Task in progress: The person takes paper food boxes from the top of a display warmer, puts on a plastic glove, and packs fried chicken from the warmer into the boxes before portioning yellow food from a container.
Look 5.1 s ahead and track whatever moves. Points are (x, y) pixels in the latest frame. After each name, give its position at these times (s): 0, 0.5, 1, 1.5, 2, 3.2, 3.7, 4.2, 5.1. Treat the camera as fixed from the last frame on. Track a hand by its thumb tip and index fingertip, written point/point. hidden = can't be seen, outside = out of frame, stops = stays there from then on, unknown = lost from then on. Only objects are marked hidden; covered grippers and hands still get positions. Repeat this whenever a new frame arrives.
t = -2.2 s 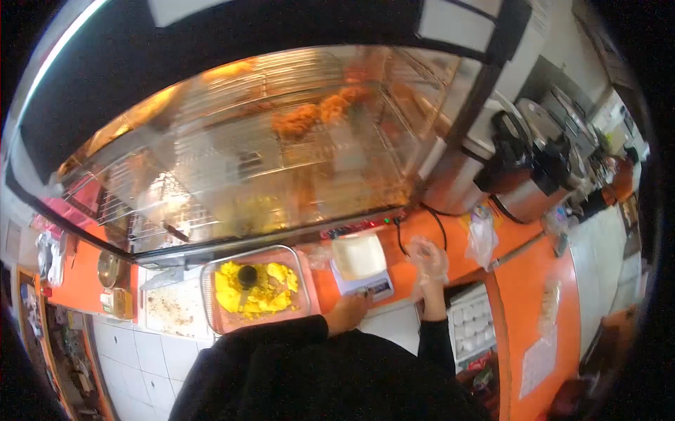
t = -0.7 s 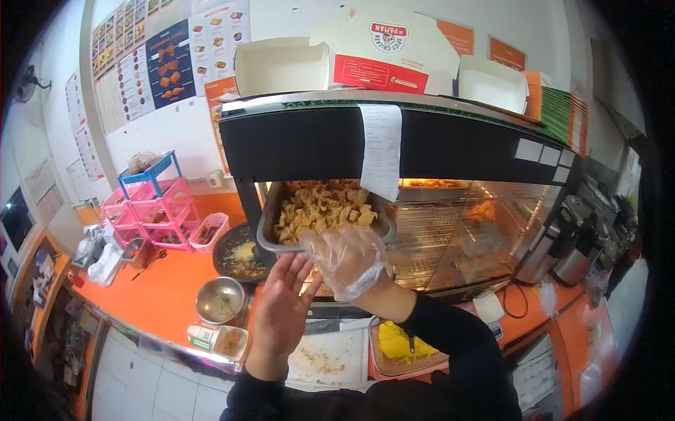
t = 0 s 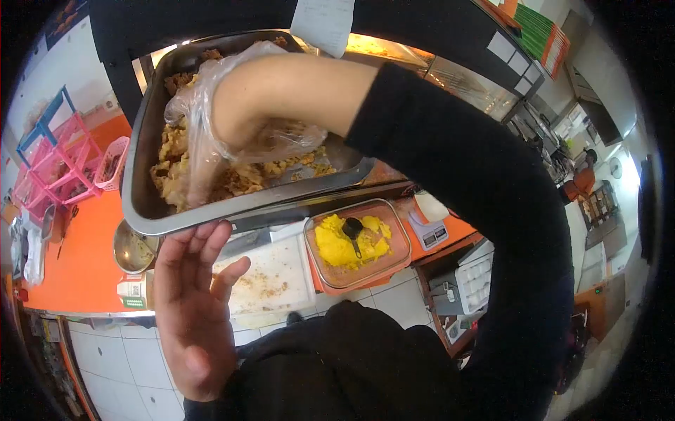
metal tray of fried chicken pieces: (237, 142) (229, 128) (230, 124) (241, 122) (276, 99) (282, 85) (228, 92) (206, 96) (254, 99)
handful of fried chicken pieces: hidden hidden (214, 89) (224, 61) (546, 108) (440, 198) (433, 203) stops
left hand: (194, 355)/(179, 219) (193, 372)/(183, 216) (213, 388)/(191, 220) (240, 385)/(191, 211) (242, 331)/(200, 190) (264, 275)/(209, 167) (246, 307)/(209, 179) (200, 324)/(185, 201) (219, 344)/(180, 200)
right hand: (204, 205)/(189, 120) (216, 170)/(195, 126) (218, 146)/(191, 85) (196, 110)/(211, 61) (561, 125)/(551, 85) (466, 175)/(461, 169) (272, 163)/(196, 128) (218, 173)/(172, 171) (294, 80)/(252, 26)

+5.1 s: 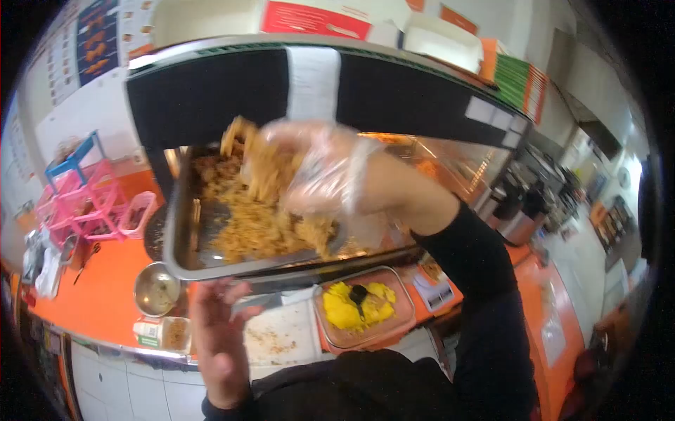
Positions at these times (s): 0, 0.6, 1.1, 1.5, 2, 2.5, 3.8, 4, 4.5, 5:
metal tray of fried chicken pieces: (258, 210) (267, 202) (267, 201) (269, 200) (268, 199) (272, 199) (243, 156) stops
handful of fried chicken pieces: (264, 163) (465, 240) (438, 262) hidden hidden hidden hidden hidden hidden hidden
left hand: (229, 360)/(208, 272) (231, 329)/(223, 258) (241, 326)/(225, 259) (249, 323)/(225, 260) (246, 323)/(224, 258) (254, 321)/(228, 256) (267, 214)/(236, 173) (278, 251)/(248, 211) (311, 318)/(277, 289) (272, 306)/(242, 299)
right hand: (282, 203)/(253, 158) (463, 244)/(468, 236) (440, 263)/(439, 255) (462, 252)/(460, 247) (445, 280)/(448, 273) (449, 265)/(447, 263) (392, 268)/(388, 255) (350, 259)/(346, 249) (299, 267)/(304, 256) (269, 326)/(259, 306)

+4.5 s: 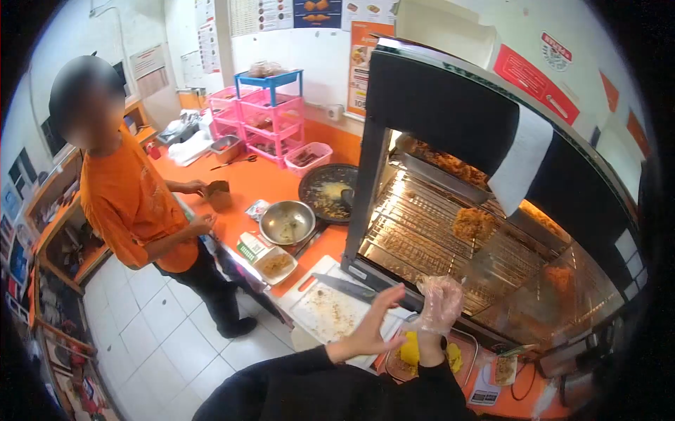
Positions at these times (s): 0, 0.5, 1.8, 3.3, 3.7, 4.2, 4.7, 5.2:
white paper food box with green label: (505, 368) (505, 368) (503, 366) (348, 303) (301, 289) (263, 260) (261, 248) (261, 248)
white paper food box with green label: (271, 261) (271, 261) (271, 261) (271, 262) (259, 257) (232, 229) (239, 220) (239, 220)
left hand: (404, 331)/(402, 289) (378, 301)/(360, 278) (489, 202)/(478, 153) (248, 258)/(234, 256) (250, 268)/(250, 271) (217, 233)/(217, 236) (243, 261)/(242, 261) (289, 247)/(287, 239)
right hand: (430, 285)/(439, 279) (364, 313)/(372, 293) (512, 374)/(516, 372) (378, 304)/(377, 299) (328, 299)/(329, 295) (280, 276)/(282, 273) (272, 270)/(279, 270) (385, 317)/(385, 317)

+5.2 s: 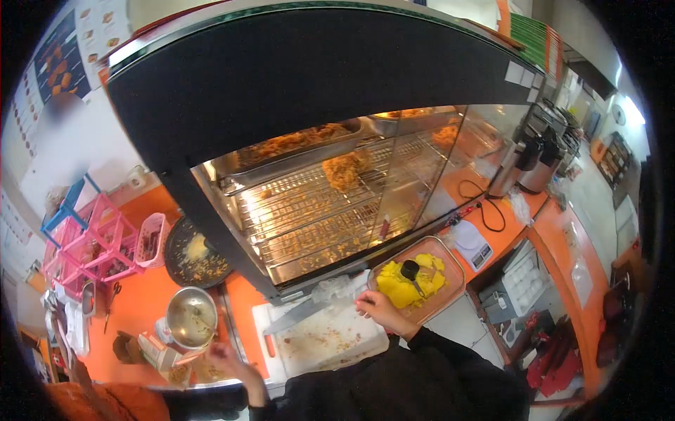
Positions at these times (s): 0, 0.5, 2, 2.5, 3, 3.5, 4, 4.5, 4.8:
left hand: (227, 348)/(216, 343) (379, 263)/(363, 231) (402, 239)/(404, 223) (409, 239)/(401, 229) (405, 239)/(400, 221) (408, 241)/(397, 221) (400, 246)/(391, 223) (404, 238)/(396, 221) (393, 239)/(390, 228)
right hand: (356, 305)/(355, 304) (413, 282)/(414, 279) (440, 269)/(440, 267) (444, 270)/(444, 267) stops

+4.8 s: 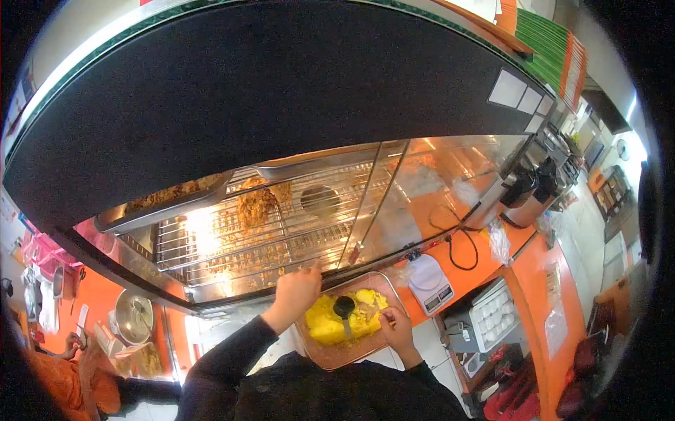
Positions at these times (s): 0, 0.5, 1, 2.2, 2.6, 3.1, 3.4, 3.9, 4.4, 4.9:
left hand: (316, 280)/(316, 266) (321, 267)/(320, 256) (324, 266)/(330, 247) (337, 284)/(323, 260) (335, 287)/(325, 267) (320, 308)/(331, 305) (315, 315)/(326, 312) (321, 316)/(327, 315) (314, 302)/(317, 304) (294, 307)/(294, 305)
right hand: (382, 317)/(382, 313) (378, 318)/(380, 313) (380, 316)/(382, 313) (379, 320)/(382, 315) (376, 317)/(378, 313) (336, 315)/(341, 305) (330, 316)/(334, 311) (328, 322)/(332, 317) (346, 284)/(348, 283) (343, 309)/(344, 304)

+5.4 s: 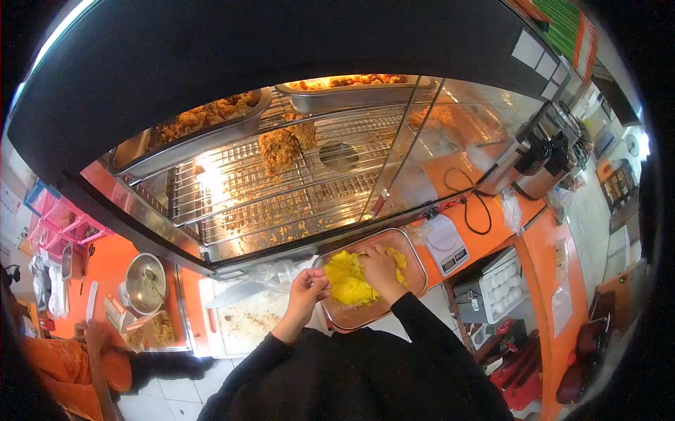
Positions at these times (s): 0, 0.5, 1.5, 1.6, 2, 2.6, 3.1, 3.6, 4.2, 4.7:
sliding glass warmer door: (441, 145) (441, 145) (441, 145) (441, 145) (441, 145) (445, 154) (452, 152) (434, 157) (406, 163) (403, 162)
left hand: (324, 279)/(321, 275) (322, 279)/(319, 276) (346, 278)/(346, 272) (347, 277)/(347, 271) (335, 257)/(336, 257) (369, 215)/(366, 211) (387, 197)/(379, 193) (370, 202)/(362, 198) (316, 199)/(312, 199) (316, 177)/(318, 177)
right hand: (363, 266)/(361, 260) (355, 266)/(355, 264) (354, 276)/(356, 271) (353, 276)/(356, 271) (379, 220)/(366, 226) (384, 200)/(372, 201) (384, 196)/(372, 190) (368, 202)/(354, 195) (358, 201)/(352, 211) (346, 200)/(345, 207)

